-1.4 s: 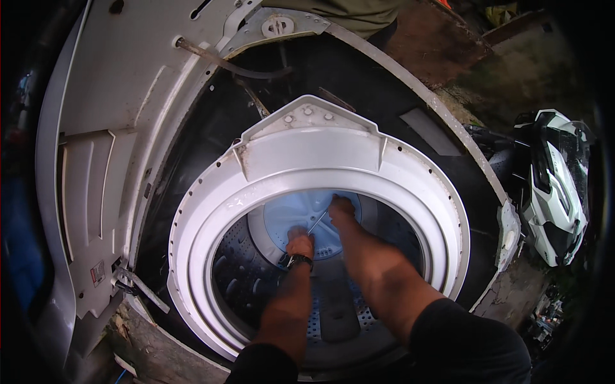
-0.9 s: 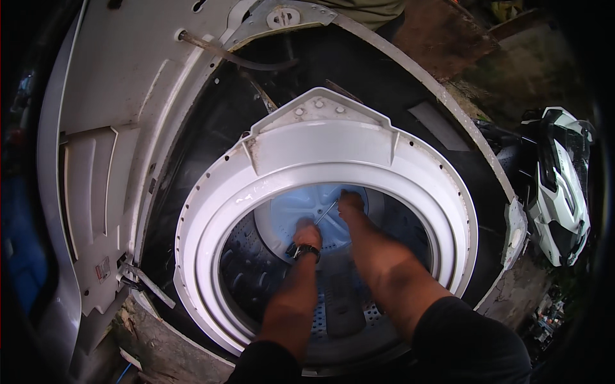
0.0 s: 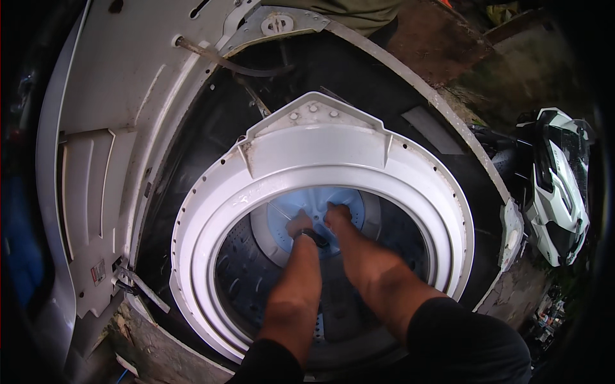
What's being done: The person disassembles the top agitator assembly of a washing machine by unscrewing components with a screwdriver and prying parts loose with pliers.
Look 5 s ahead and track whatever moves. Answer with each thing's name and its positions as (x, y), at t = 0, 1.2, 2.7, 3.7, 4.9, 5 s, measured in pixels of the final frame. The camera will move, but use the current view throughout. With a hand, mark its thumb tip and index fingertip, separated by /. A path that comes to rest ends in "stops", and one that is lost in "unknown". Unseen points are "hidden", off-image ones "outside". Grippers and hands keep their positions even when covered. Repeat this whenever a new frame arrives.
light blue pulsator disc: (315, 215) (316, 216) (315, 215) (317, 219) (277, 254) (273, 259)
blue and black screwdriver: (291, 220) hidden hidden (283, 233) (260, 272) (267, 282)
left hand: (300, 209)/(298, 221) (304, 210)/(304, 218) (304, 208)/(305, 221) (305, 220)/(304, 231) (278, 245)/(285, 251) (276, 251)/(284, 253)
right hand: (327, 201)/(327, 210) (323, 206)/(326, 211) (322, 205)/(328, 209) (326, 215)/(329, 225) (308, 236)/(281, 197) (316, 248)/(295, 218)

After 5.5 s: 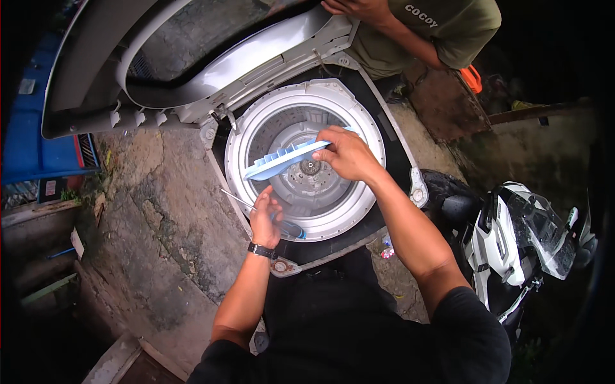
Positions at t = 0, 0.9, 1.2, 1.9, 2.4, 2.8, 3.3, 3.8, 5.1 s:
light blue pulsator disc: (293, 156) (325, 218) (394, 297) (442, 332) (432, 304) (473, 254) (495, 173) (506, 106) (472, 74)
blue and black screwdriver: (267, 215) (244, 208) (240, 225) (340, 286) (333, 262) (296, 268) (392, 182) (384, 180) hidden
left hand: (265, 195)/(271, 188) (255, 209)/(252, 195) (255, 225)/(254, 216) (351, 290)/(350, 283) (346, 259)/(344, 250) (309, 263)/(304, 256) (405, 190)/(389, 173) (401, 193)/(384, 188) (405, 150)/(395, 160)
right hand: (316, 155)/(320, 148) (358, 239)/(367, 235) (401, 291)/(410, 290) (414, 332)/(418, 333) (413, 306)/(414, 305) (448, 262)/(452, 261) (479, 192)/(478, 191) (490, 123)/(491, 123) (476, 86)/(476, 89)

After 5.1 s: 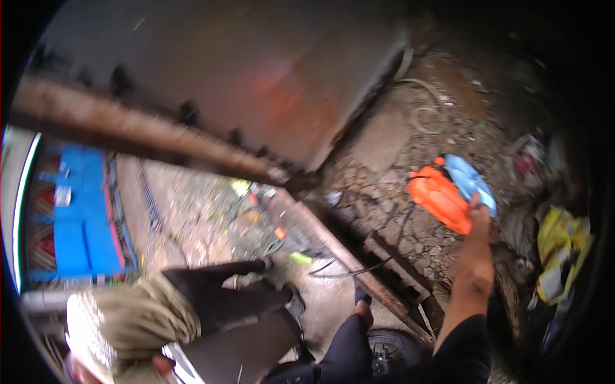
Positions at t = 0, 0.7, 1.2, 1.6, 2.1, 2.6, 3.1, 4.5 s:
light blue pulsator disc: (470, 183) (462, 244) stops
left hand: (248, 371)/(240, 374) outside outside outside (219, 383)/(205, 375) outside/(201, 375) outside/(201, 376) outside/(199, 376)
right hand: (479, 199)/(481, 202) (295, 345)/(294, 338) outside outside outside outside outside outside

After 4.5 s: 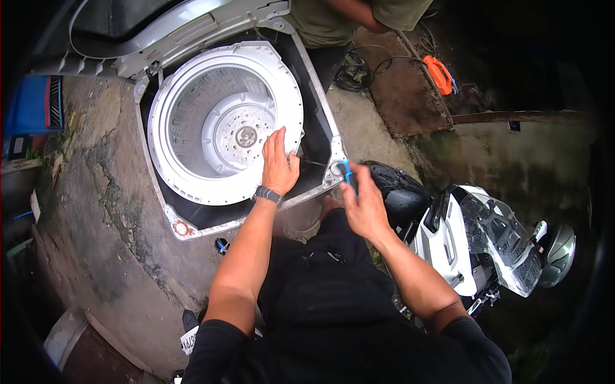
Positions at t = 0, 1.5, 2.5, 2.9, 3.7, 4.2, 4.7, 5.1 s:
blue and black screwdriver: (341, 168) (323, 237) (315, 226) (180, 250) (257, 166) (223, 201) (226, 235) (237, 242)
left hand: (291, 153)/(282, 127) (320, 218)/(323, 208) (305, 226)/(314, 196) (184, 243)/(196, 219) (271, 171)/(269, 155) (235, 201)/(235, 195) (225, 230)/(237, 215) (216, 243)/(226, 209)
right hand: (343, 185)/(352, 166) (321, 261)/(325, 236) (310, 251)/(311, 234) (167, 277)/(173, 269) (301, 286)/(307, 278) (304, 255)/(310, 248) (204, 253)/(230, 219) (238, 259)/(248, 240)

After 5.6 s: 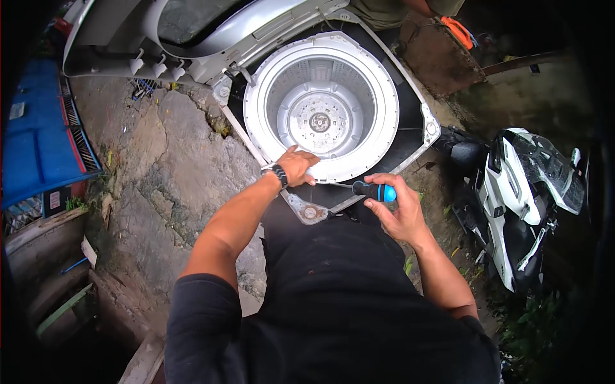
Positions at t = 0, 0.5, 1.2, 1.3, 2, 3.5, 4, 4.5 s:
blue and black screwdriver: (360, 188) (363, 189) (337, 187) (337, 187) (337, 188) (338, 187) (334, 187) (335, 191)
left hand: (313, 183)/(317, 157) (273, 169)/(285, 141) (299, 155)/(290, 129) stops
right hand: (368, 203)/(376, 183) (369, 201)/(375, 184) (358, 204)/(353, 188) (357, 203)/(351, 188) (360, 207)/(348, 190) (362, 208)/(346, 191) (358, 211)/(345, 194) (357, 212)/(344, 196)

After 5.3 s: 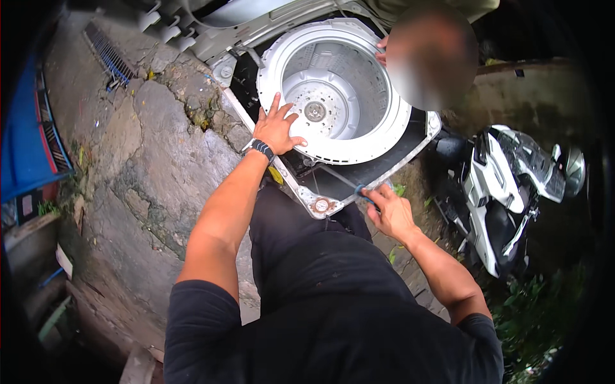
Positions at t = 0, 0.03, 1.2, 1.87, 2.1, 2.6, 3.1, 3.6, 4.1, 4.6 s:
blue and black screwdriver: (357, 188) (363, 189) (367, 204) (298, 45) (290, 52) (284, 68) (283, 68) (282, 51) (274, 62) (307, 38)
washer tub with white rim: (333, 92) (334, 92) (333, 98) (344, 102) (342, 101) (344, 101) (345, 103) (343, 100) stops
left hand: (305, 146)/(296, 117) (305, 146)/(296, 117) (281, 101)/(256, 90) (307, 124)/(282, 104) (306, 124)/(281, 104) (305, 121)/(281, 101) (307, 123)/(282, 103) (307, 120)/(281, 99) (299, 115)/(276, 102) (296, 81)/(266, 76)
right hand: (371, 206)/(364, 191) (371, 208)/(365, 194) (383, 217)/(384, 203) (304, 70)/(306, 57) (297, 70)/(301, 55) (289, 78)/(290, 66) (288, 79)/(290, 71) (284, 60)/(288, 56) (286, 74)/(286, 62) (317, 33)/(343, 22)

